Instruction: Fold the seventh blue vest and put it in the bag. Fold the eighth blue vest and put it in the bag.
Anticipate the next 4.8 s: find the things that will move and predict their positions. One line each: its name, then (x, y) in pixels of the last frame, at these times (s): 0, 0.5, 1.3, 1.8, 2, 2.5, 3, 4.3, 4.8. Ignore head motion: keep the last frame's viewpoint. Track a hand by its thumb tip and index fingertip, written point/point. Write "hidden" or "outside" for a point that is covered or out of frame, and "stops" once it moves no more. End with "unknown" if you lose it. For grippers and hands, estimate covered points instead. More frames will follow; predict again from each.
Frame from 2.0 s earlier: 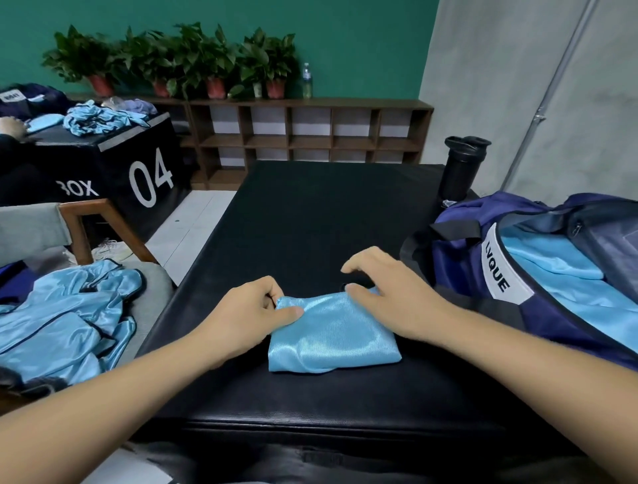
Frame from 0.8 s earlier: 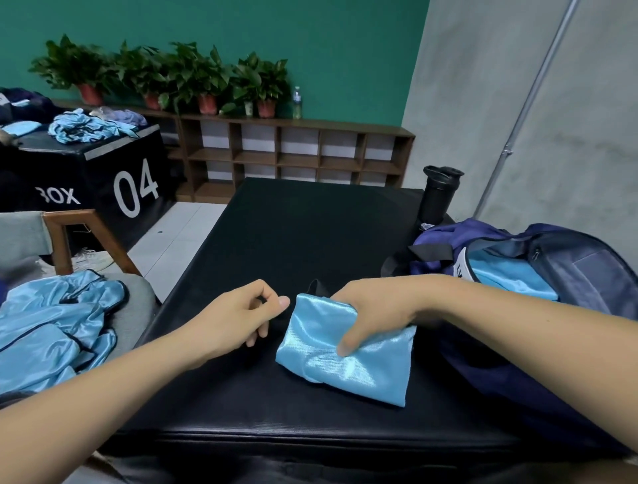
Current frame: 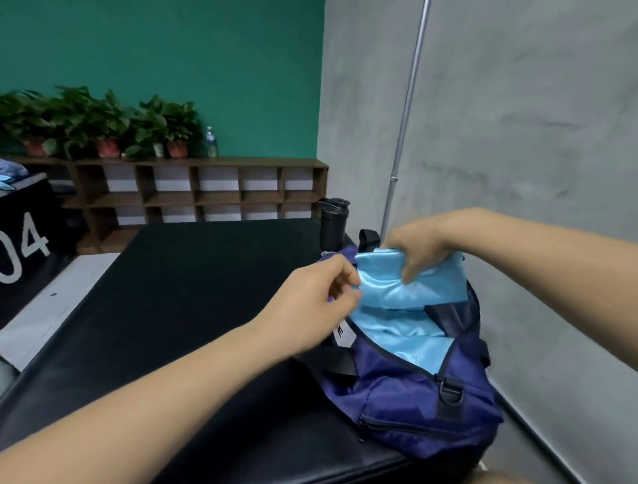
light blue satin vest: (411, 279) (385, 284) (392, 290) (395, 298) (397, 296) (396, 294) (380, 289) stops
left hand: (354, 294)/(356, 291) (404, 327)/(400, 299) (412, 302)/(397, 287) (416, 307)/(391, 284) (420, 302)/(392, 287) (399, 295)/(388, 273) (204, 293)/(207, 294) outside outside
right hand: (405, 285)/(391, 273) (399, 267)/(388, 251) (415, 228)/(421, 236) (412, 228)/(420, 238) (413, 232)/(418, 242) (402, 240)/(402, 233) (264, 273)/(265, 268) (77, 382)/(78, 374) (81, 382)/(81, 380)

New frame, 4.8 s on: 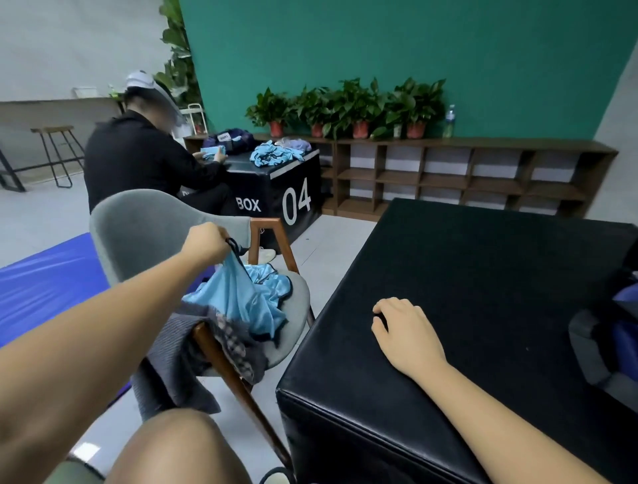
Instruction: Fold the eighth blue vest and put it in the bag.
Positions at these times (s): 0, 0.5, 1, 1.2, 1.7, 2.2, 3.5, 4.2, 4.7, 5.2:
light blue vest with black trim: (231, 294) (219, 245) (271, 240) (330, 310) outside hidden hidden hidden hidden hidden
left hand: (218, 249)/(224, 251) (206, 134)/(209, 131) outside outside outside outside unknown
right hand: (379, 316)/(375, 314) (385, 333)/(380, 320) (373, 304)/(387, 268) (385, 307)/(402, 270) outside unknown

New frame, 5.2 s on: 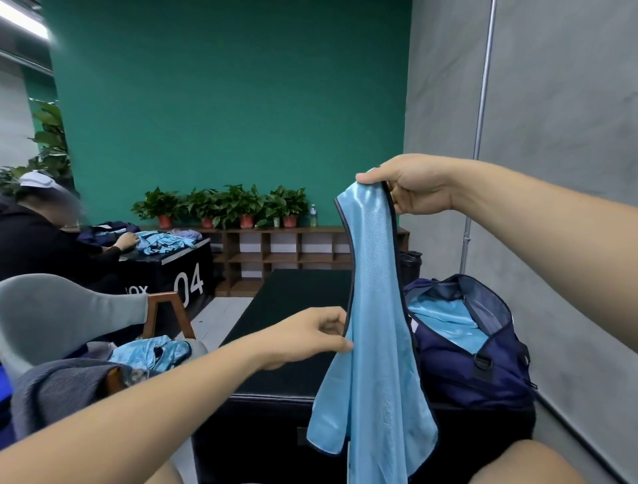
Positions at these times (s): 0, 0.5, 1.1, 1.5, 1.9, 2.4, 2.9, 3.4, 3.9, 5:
light blue vest with black trim: (379, 349) (367, 363) (348, 350) (312, 339) (274, 354) (189, 377) (254, 374) (293, 362) (252, 385) (267, 406)
left hand: (351, 346)/(352, 335) (312, 359)/(311, 357) (226, 283)/(217, 300) (197, 258)/(198, 249) (171, 231)/(173, 232) (215, 231)/(220, 237) (236, 240)/(220, 250) (241, 227)/(258, 248) (255, 229)/(263, 241) (233, 225)/(240, 232)
right hand: (358, 180)/(361, 189) (384, 185)/(384, 194) (385, 193)/(379, 201) (385, 187)/(375, 188) (390, 163)/(381, 152) (257, 256)/(257, 260) (238, 251)/(246, 260) (259, 228)/(260, 240) (302, 321)/(298, 334) (344, 406)/(339, 385)

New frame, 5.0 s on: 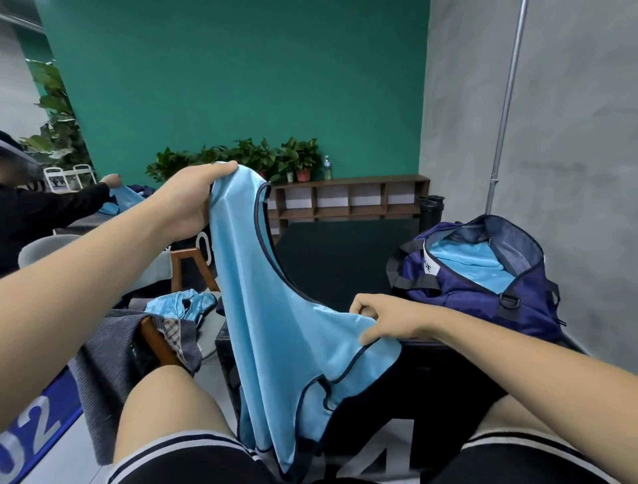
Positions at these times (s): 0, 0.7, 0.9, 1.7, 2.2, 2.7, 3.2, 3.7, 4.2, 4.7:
light blue vest with black trim: (289, 344) (301, 324) (305, 327) (345, 319) (320, 316) (331, 316) (346, 326) (328, 324) (321, 306) (311, 296)
left hand: (239, 166)/(248, 174) (222, 151)/(230, 157) (246, 172)/(251, 177) (343, 231)/(327, 209) (344, 231)/(332, 201) (321, 208)/(310, 196) (339, 236)/(329, 221) (336, 215)/(335, 210) (223, 161)/(235, 163) (218, 163)/(221, 165)
right hand: (365, 344)/(359, 325) (419, 257)/(409, 247) (419, 234)/(401, 232) (365, 223)/(362, 209) (348, 227)/(346, 245) (355, 236)/(352, 241) (369, 242)/(366, 245) (350, 232)/(333, 239) (412, 162)/(398, 164) (404, 158)/(397, 161)

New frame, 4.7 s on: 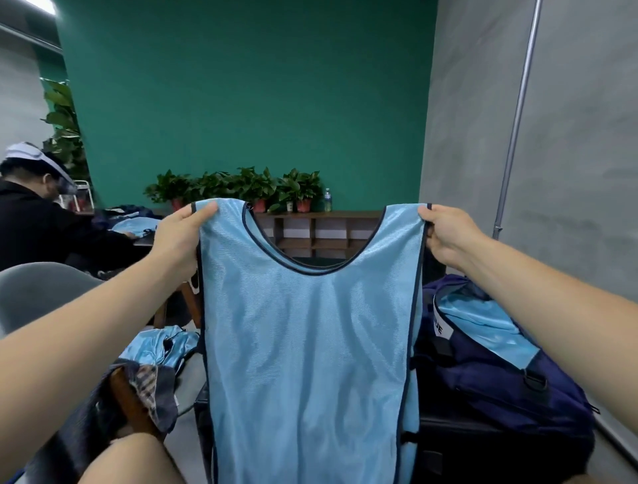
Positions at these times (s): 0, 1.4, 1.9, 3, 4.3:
light blue vest with black trim: (311, 364) (311, 360) (314, 352) (317, 351) (307, 342)
left hand: (218, 206)/(221, 207) (262, 277)/(262, 280) (280, 268)/(277, 265) (319, 342)/(320, 331) (230, 403)/(247, 388)
right hand: (418, 211)/(410, 214) (378, 286)/(373, 284) (359, 281)/(370, 271) (366, 323)/(361, 310) (404, 401)/(386, 385)

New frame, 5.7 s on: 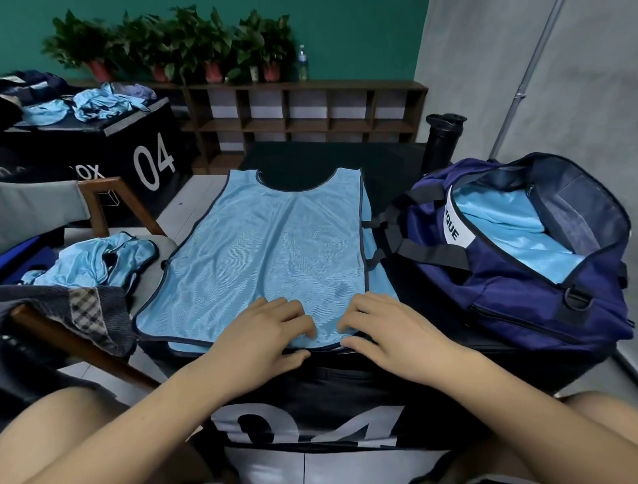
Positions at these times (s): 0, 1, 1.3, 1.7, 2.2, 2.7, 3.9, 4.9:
light blue vest with black trim: (269, 261) (271, 264) (271, 262) (275, 257) (284, 261) (282, 269) (287, 272) (291, 273)
left hand: (308, 355)/(310, 336) (297, 356)/(304, 342) (302, 345)/(301, 341) (296, 335)/(304, 314) (202, 330)/(216, 308) (166, 344)/(180, 325) (168, 353)/(171, 351) (184, 355)/(190, 348)
right hand: (343, 337)/(344, 331) (368, 344)/(355, 333) (343, 351)/(355, 334) (361, 309)/(360, 306) (381, 296)/(377, 296) (402, 329)/(394, 326) (388, 348)/(408, 339) (367, 251)/(378, 246)

